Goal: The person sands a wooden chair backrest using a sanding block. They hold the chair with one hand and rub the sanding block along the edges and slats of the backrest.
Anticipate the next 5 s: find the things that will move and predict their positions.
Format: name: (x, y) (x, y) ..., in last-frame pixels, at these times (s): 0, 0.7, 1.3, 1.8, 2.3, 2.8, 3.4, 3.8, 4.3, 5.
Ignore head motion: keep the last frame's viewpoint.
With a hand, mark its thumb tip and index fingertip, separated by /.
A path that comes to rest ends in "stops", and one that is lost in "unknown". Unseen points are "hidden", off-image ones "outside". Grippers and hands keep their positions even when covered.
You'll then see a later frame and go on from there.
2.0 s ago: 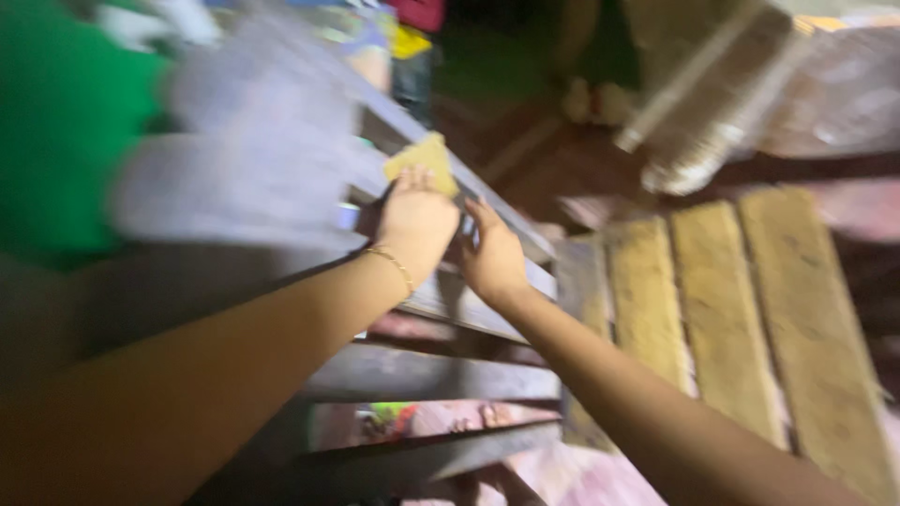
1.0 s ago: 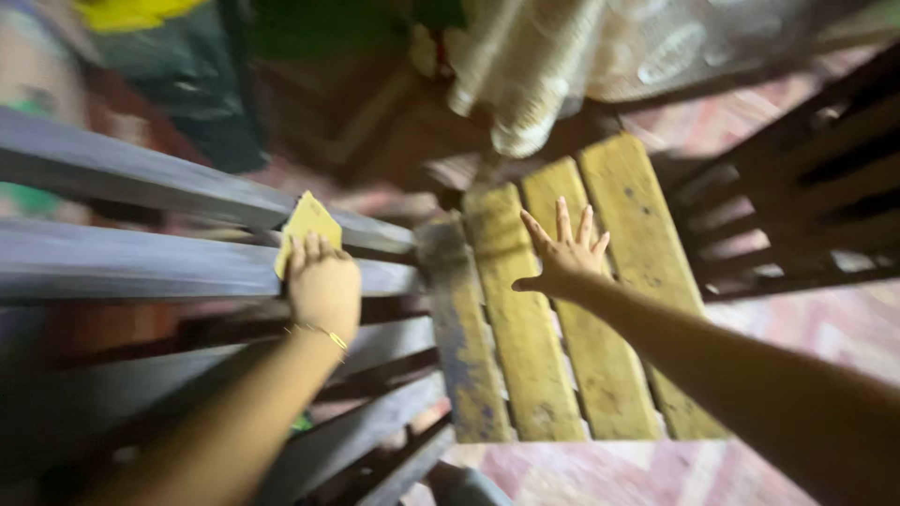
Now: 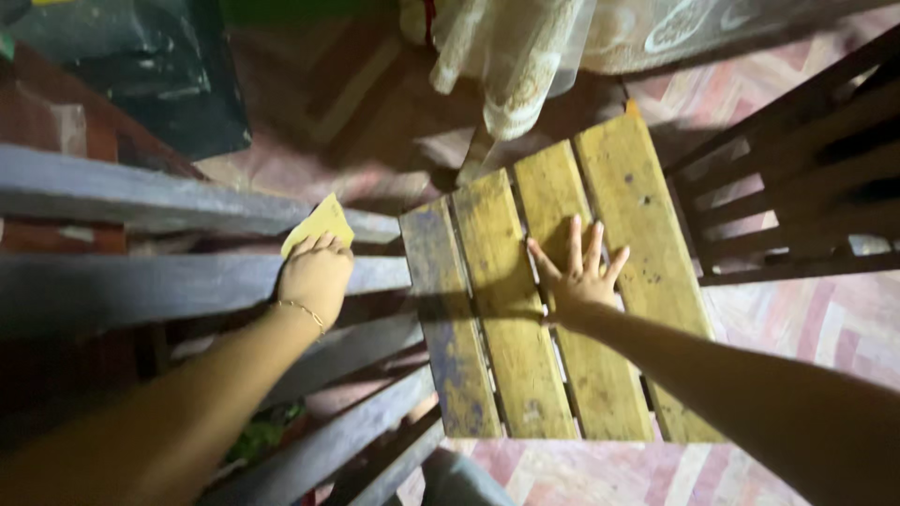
yellow and black sanding block: (318, 229) (210, 283) (128, 252) (161, 233) (176, 228) (208, 230) outside outside outside outside
left hand: (338, 268)/(339, 261) (180, 277)/(191, 265) outside outside outside outside outside outside outside unknown
right hand: (534, 328)/(530, 240) (225, 296)/(210, 253) (174, 303)/(136, 267) (193, 295)/(178, 269) (193, 293)/(177, 271) (218, 283)/(209, 219) outside outside outside outside

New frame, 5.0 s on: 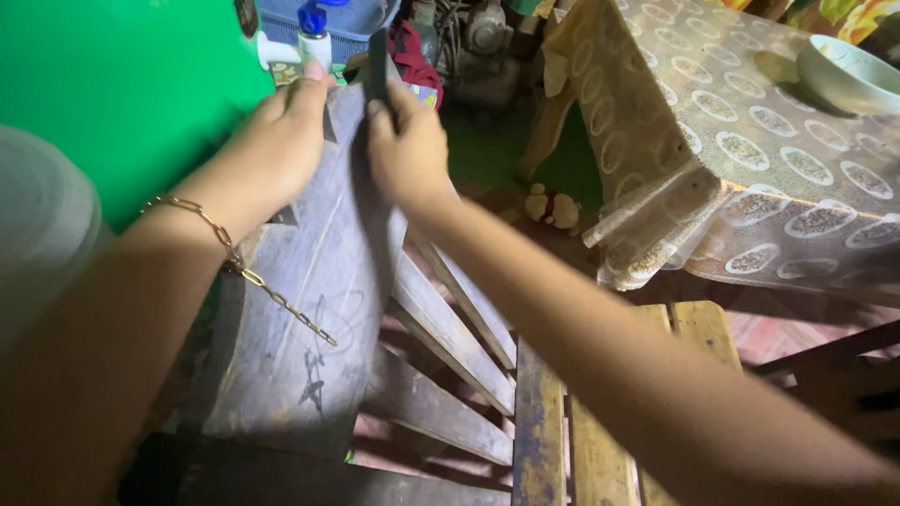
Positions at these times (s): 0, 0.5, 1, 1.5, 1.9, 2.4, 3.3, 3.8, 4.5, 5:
yellow and black sanding block: (378, 73) (328, 161) (292, 120) (302, 123) (315, 124) (282, 110) (283, 110) (289, 100) (274, 113) (270, 124)
left hand: (310, 63)/(331, 80) (289, 41)/(333, 76) (211, 74)/(307, 178) (244, 86)/(258, 120) (250, 86)/(277, 162) (313, 158)/(286, 170) (307, 158)/(294, 165) (312, 157)/(297, 154) (324, 167)/(310, 187) (327, 169)/(294, 217)
right hand: (372, 99)/(371, 71) (328, 210)/(319, 160) (328, 128)/(287, 115) (298, 119)/(329, 128) (324, 127)/(312, 114) (308, 116)/(298, 104) (329, 107)/(314, 108) (335, 110)/(316, 115) (314, 116)/(263, 85) (307, 116)/(251, 108)

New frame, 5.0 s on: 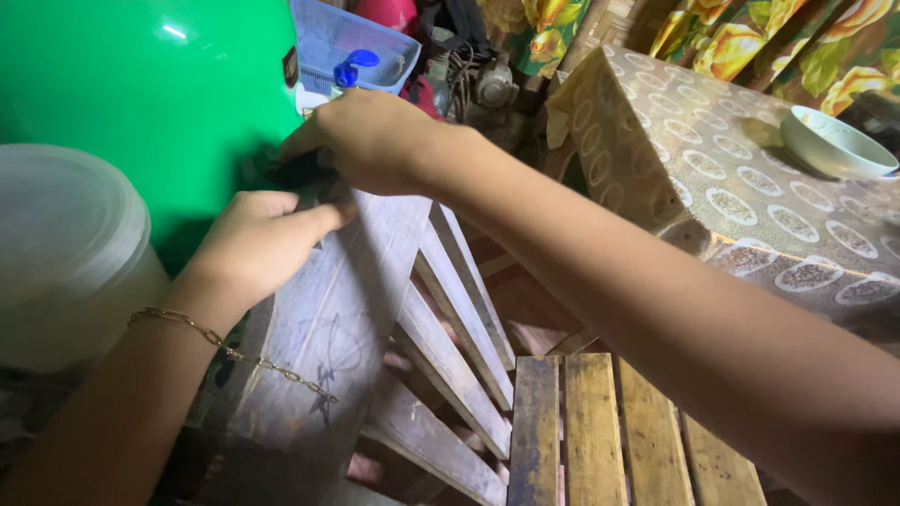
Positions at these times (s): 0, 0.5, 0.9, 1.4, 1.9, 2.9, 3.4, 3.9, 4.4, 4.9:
yellow and black sanding block: (300, 167) (306, 160) (318, 164) (312, 166) (289, 172) (370, 116) (328, 152) (306, 149) (302, 187) (294, 199)
left hand: (346, 207)/(313, 249) (338, 207)/(313, 245) (338, 207)/(305, 249) (338, 209)/(311, 243) (332, 206)/(326, 221) (346, 212)/(328, 236) (345, 208)/(326, 240) (224, 150)/(190, 114) (256, 150)/(262, 126) (264, 147)/(284, 162)
right hand: (332, 161)/(283, 153) (342, 149)/(275, 142) (350, 151)/(296, 150) (342, 144)/(288, 151) (328, 160)/(282, 157) (391, 117)/(376, 86) (348, 159)/(344, 130) (350, 155)/(343, 127) (338, 190)/(318, 190) (338, 224)/(326, 223)

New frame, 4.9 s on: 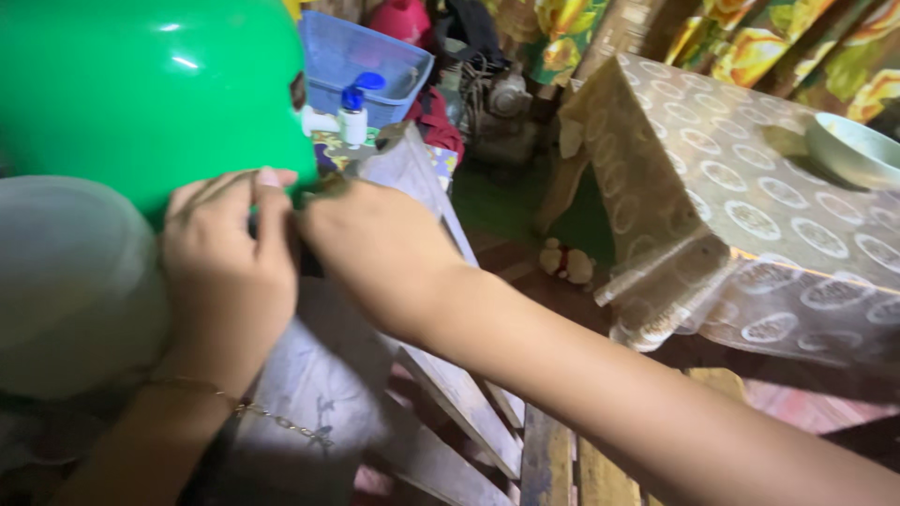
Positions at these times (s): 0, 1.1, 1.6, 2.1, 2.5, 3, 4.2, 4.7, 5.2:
yellow and black sanding block: (298, 225) (298, 224) (295, 224) (293, 232) (291, 230) (300, 232) (309, 211) (294, 187) (279, 240)
left hand: (268, 176)/(289, 189) (269, 168)/(289, 200) (263, 169)/(292, 193) (247, 171)/(273, 181) (257, 166)/(287, 211) (268, 177)/(295, 205) (274, 187)/(272, 207) (246, 169)/(250, 154) (222, 204)/(226, 182)
right hand: (343, 250)/(330, 248) (327, 215)/(327, 217) (330, 233)/(326, 233) (329, 252)/(319, 241) (335, 243)/(328, 239) (343, 249)/(327, 239) (355, 208)/(317, 199) (368, 200)/(311, 176) (294, 240)/(292, 212)

